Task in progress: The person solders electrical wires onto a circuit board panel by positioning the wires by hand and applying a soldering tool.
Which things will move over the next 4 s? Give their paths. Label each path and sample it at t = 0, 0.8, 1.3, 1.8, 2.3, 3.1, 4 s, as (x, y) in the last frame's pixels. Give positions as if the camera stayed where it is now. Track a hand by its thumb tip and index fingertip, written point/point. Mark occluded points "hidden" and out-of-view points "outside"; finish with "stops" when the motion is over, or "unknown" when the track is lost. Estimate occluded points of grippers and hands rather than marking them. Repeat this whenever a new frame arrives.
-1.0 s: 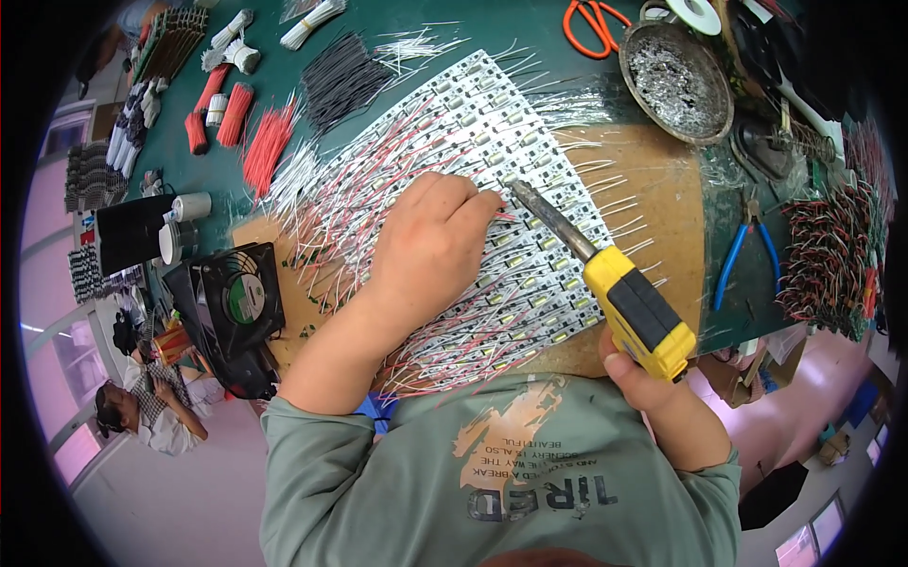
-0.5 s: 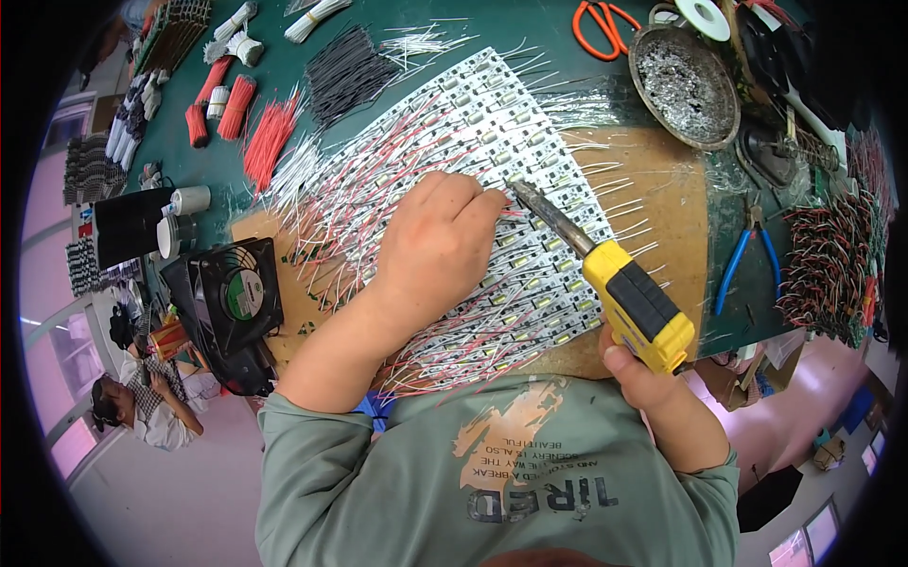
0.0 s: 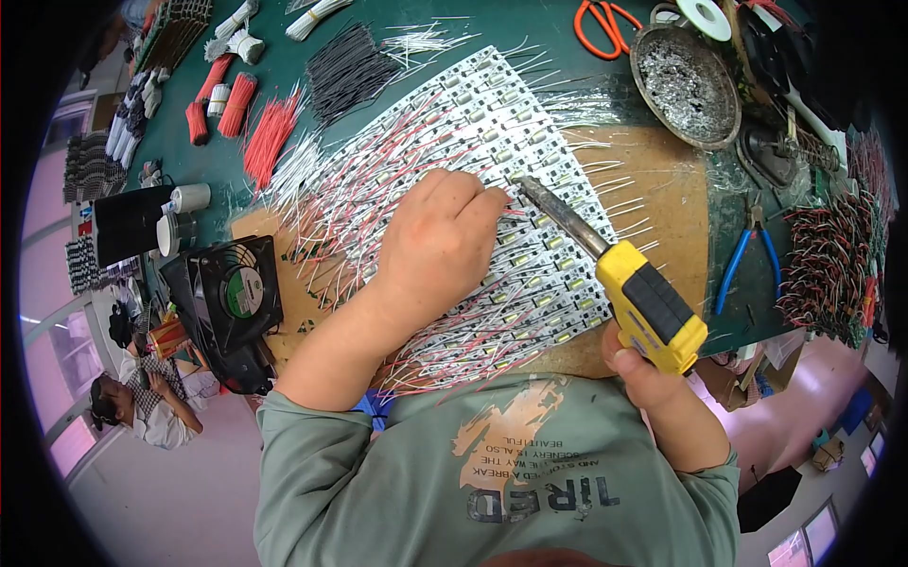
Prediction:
yellow and black soldering gun: (630, 276) (638, 307) (627, 301) (644, 306) (661, 320) (639, 324) (627, 323)
small bunch of red wires: (506, 213) (515, 230) (513, 231) (518, 229) (525, 251) stops
left hand: (484, 213)/(502, 197) (488, 234)/(510, 220) (493, 232)/(510, 217) (494, 228)/(511, 216) (495, 252)/(519, 236) (506, 249)/(528, 237) (504, 248)/(523, 237)
right hand: (604, 360)/(608, 328) (610, 382)/(611, 349) (604, 374)/(611, 339) (615, 376)/(618, 364) (629, 393)/(629, 384) (611, 393)/(618, 365) (603, 392)/(613, 352)

